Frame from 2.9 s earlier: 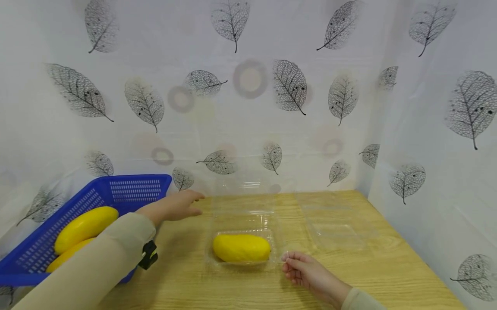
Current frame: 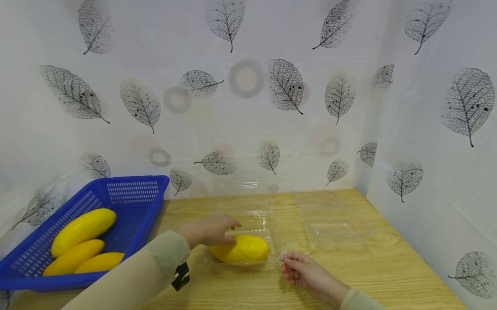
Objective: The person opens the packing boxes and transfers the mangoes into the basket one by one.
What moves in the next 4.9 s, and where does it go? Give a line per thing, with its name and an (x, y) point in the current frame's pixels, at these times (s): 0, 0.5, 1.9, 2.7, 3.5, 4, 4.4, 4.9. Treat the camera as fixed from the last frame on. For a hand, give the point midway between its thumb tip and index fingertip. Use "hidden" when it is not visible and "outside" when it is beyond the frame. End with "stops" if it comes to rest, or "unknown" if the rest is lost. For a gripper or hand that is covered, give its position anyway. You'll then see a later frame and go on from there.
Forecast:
yellow mango: (240, 249) (240, 249) (238, 243) (214, 224) (176, 209) (153, 198) (136, 196) (129, 199)
left hand: (239, 236) (242, 239) (245, 243) (221, 223) (183, 207) (163, 195) (144, 191) (137, 194)

